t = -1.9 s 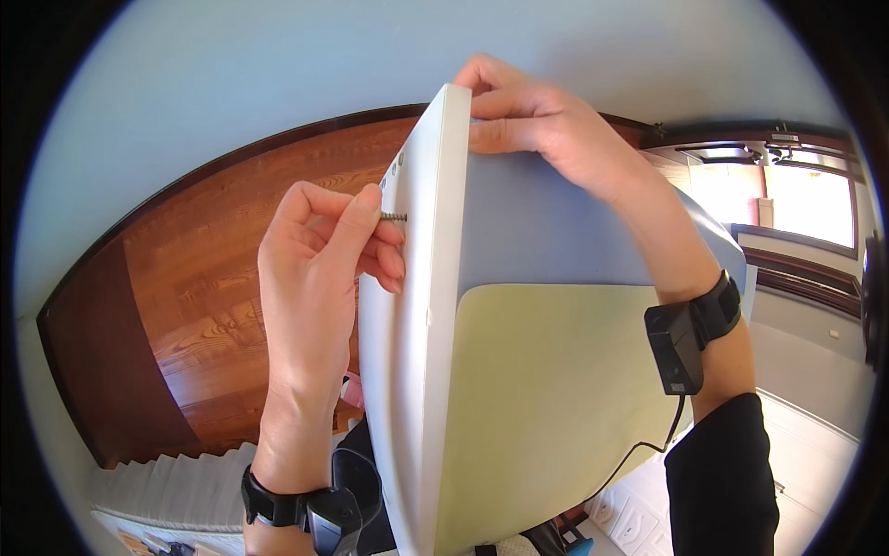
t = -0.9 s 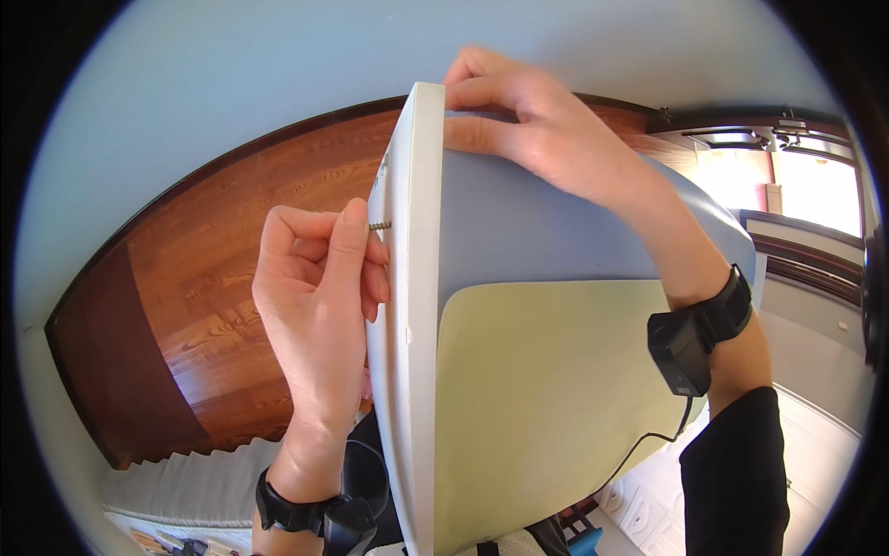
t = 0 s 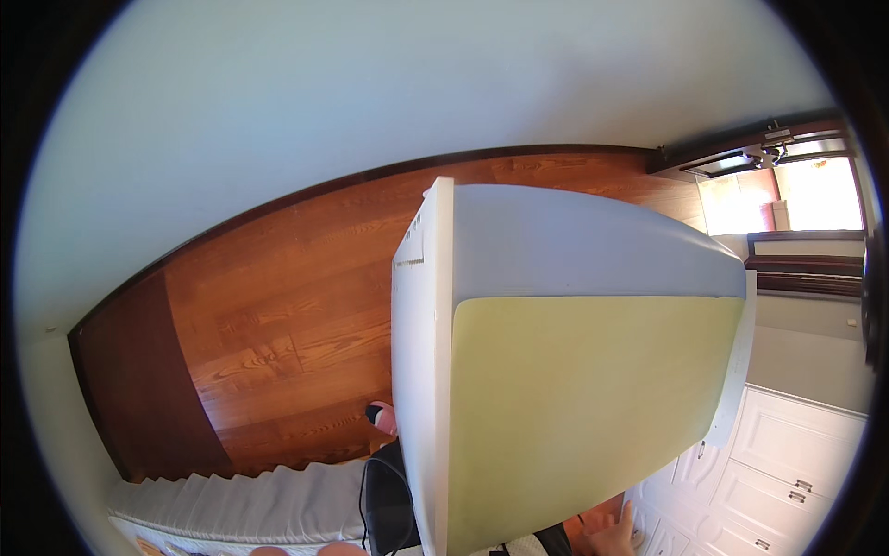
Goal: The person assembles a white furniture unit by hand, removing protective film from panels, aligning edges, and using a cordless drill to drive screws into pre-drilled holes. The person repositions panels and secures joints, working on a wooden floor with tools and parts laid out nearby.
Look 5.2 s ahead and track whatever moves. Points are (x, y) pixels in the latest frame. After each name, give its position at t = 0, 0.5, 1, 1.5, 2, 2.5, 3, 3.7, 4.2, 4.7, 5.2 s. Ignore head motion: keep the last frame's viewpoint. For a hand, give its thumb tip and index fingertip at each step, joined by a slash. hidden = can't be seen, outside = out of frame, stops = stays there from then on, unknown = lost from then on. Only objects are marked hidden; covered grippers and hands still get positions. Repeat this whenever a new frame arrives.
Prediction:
blue protective sheet with beige backing: (576, 243) (576, 243) (575, 231) (595, 228) (639, 283) (639, 283) (639, 283) (624, 257) (634, 263) (634, 255) (642, 271)
white desk unit: (563, 354) (591, 363) (600, 363) (598, 377) (606, 367) (598, 384) (588, 390) (561, 392) (525, 384) (544, 386) (548, 379)
right hand: (633, 499)/(602, 504) (604, 482)/(571, 486) (596, 490)/(564, 487) (599, 489)/(567, 490) (589, 491)/(561, 487) (584, 488)/(554, 488) (569, 490)/(547, 498) (435, 246)/(445, 194) (414, 278)/(438, 202) (428, 223)/(423, 224) (603, 306)/(598, 313)

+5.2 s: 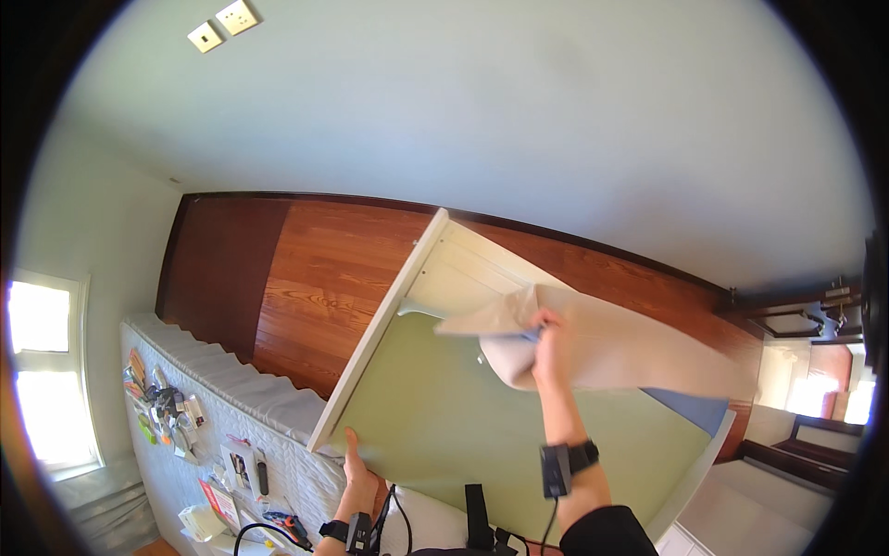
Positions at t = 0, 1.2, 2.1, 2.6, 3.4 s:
blue protective sheet with beige backing: (611, 347) (647, 421) (647, 421) (647, 421) (660, 354)
white desk unit: (500, 389) (528, 395) (562, 426) (579, 430) (615, 453)
left hand: (344, 431)/(362, 428) (339, 402)/(364, 407) (324, 379)/(338, 395) (443, 351)/(436, 340) (718, 396)/(723, 395)
right hand: (538, 331)/(530, 331) outside/(595, 554) (642, 521)/(653, 513) (705, 437)/(698, 442) (709, 443)/(702, 448)

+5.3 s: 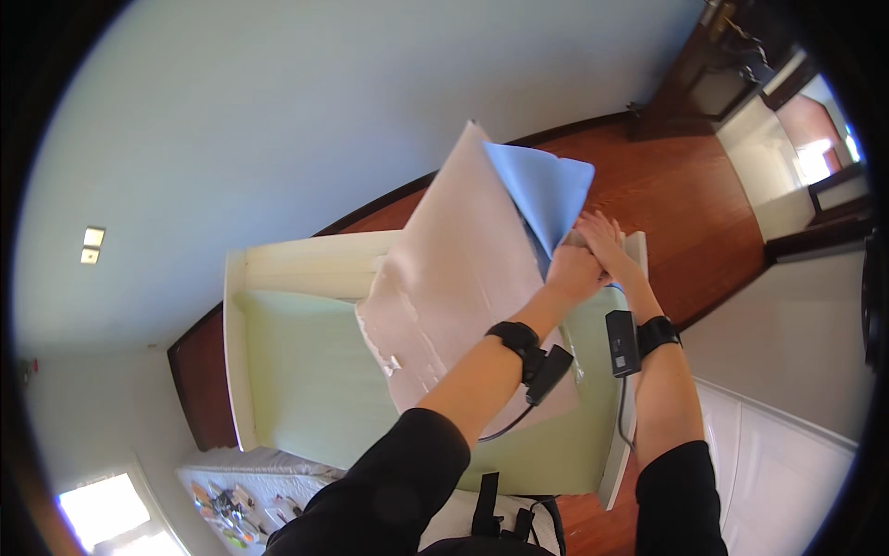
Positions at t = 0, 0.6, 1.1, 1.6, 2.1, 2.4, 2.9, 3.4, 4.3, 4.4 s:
blue protective sheet with beige backing: (479, 257) (424, 325) (276, 406) (348, 482) (365, 472) hidden hidden hidden hidden hidden
white desk unit: (424, 354) (439, 353) (431, 355) (423, 347) (416, 349) (407, 348) (428, 355) stops
green desk mat: (382, 403) (382, 403) (382, 403) (382, 403) (382, 403) (382, 403) (397, 383) (414, 383) (426, 402) (427, 398)
left hand: (612, 276)/(597, 268) (459, 400)/(430, 418) outside (309, 501)/(312, 510) (332, 477)/(335, 476) (278, 444)/(282, 447) (321, 280)/(316, 271) (390, 251)/(381, 231) (454, 338)/(460, 325) (452, 342)/(459, 328)
right hand: (578, 237)/(574, 226) (558, 242)/(579, 221) (554, 240)/(584, 217) (565, 225)/(570, 205) (555, 252)/(555, 231) (576, 286)/(572, 264) (573, 305)/(561, 289) (527, 303)/(521, 280) (530, 334)/(523, 324) (530, 334)/(524, 324)

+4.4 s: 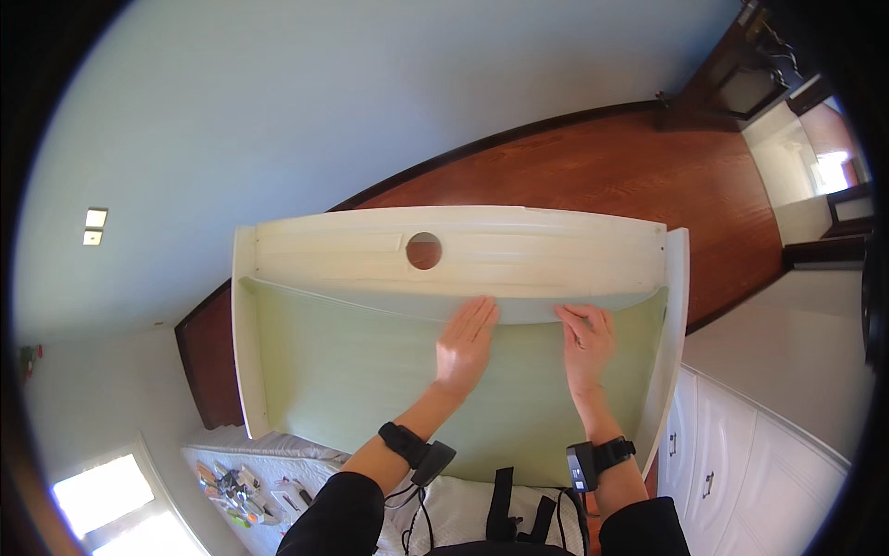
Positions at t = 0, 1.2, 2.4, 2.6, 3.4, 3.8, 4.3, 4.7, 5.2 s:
white desk unit: (451, 334) (436, 327) (463, 344) (454, 339) (450, 351) (421, 351) (426, 354) (419, 356) (374, 347)
green desk mat: (451, 382) (438, 349) (439, 381) stops
left hand: (484, 324)/(493, 310) (351, 433)/(375, 422) (352, 437)/(390, 450) (352, 435)/(390, 450) (231, 277)/(236, 274) (268, 232)/(279, 244) stops
right hand: (566, 319)/(561, 309) (566, 275)/(569, 266) (536, 502)/(528, 491) (532, 473)/(512, 454) (554, 477)/(539, 464) (547, 480)/(536, 468) (532, 470)/(521, 461) (528, 470)/(518, 466) (319, 250)/(327, 238)

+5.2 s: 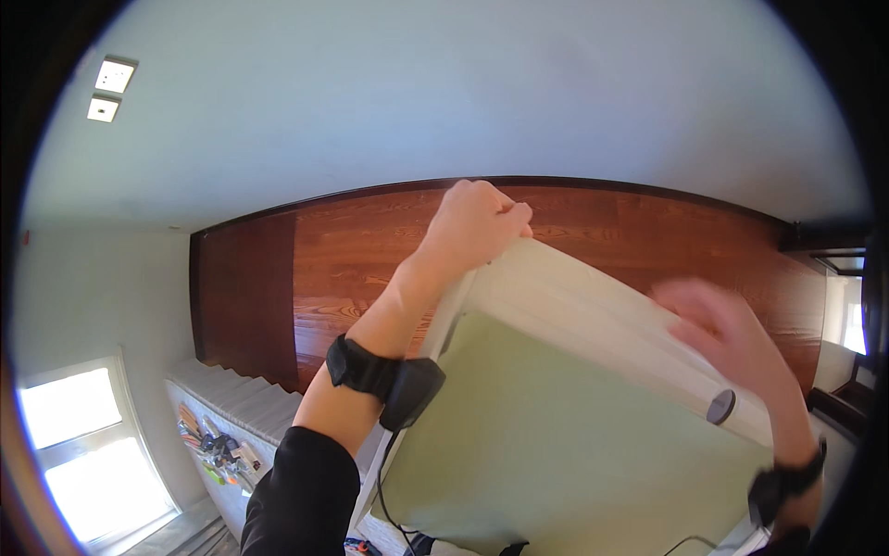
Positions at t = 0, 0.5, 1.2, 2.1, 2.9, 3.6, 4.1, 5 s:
white desk unit: (569, 424) (557, 406) (617, 445) (640, 456) (583, 425) (578, 411) (600, 428) (663, 432)
left hand: (523, 208)/(519, 232) (540, 194)/(525, 237) (503, 202)/(498, 232) (468, 173)/(464, 200) (429, 250)/(433, 250) (367, 289)/(369, 293) (584, 499)/(589, 496) (754, 239)/(732, 238)
right hand: (678, 333)/(669, 304) (534, 260)/(536, 248) outside outside outside/(602, 542) outside/(610, 536) outside/(597, 537) (552, 548)/(536, 536)

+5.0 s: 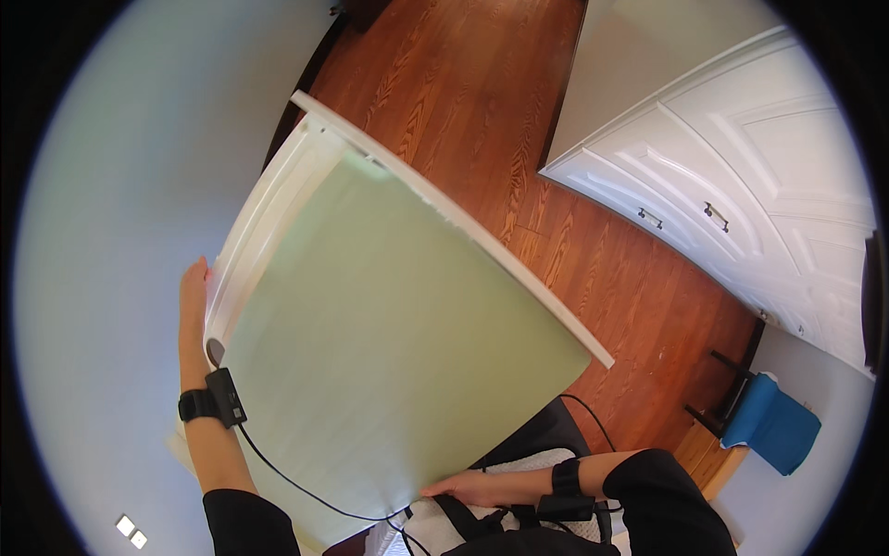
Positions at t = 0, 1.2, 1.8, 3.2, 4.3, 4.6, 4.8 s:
white desk unit: (382, 334) (349, 229) (336, 264) (320, 271) (340, 263) (338, 268) (336, 276)
left hand: (200, 260)/(206, 278) (294, 140)/(286, 128) (268, 168)/(268, 169) (281, 170)/(285, 175) (246, 165)/(250, 193) (249, 175)/(252, 198) (263, 177)/(267, 201)
right hand: (421, 490)/(413, 490) (451, 69)/(433, 79) (361, 120)/(350, 119) (372, 122)/(362, 122) (358, 125)/(374, 130) (355, 173)/(371, 144) (363, 183)/(368, 135)

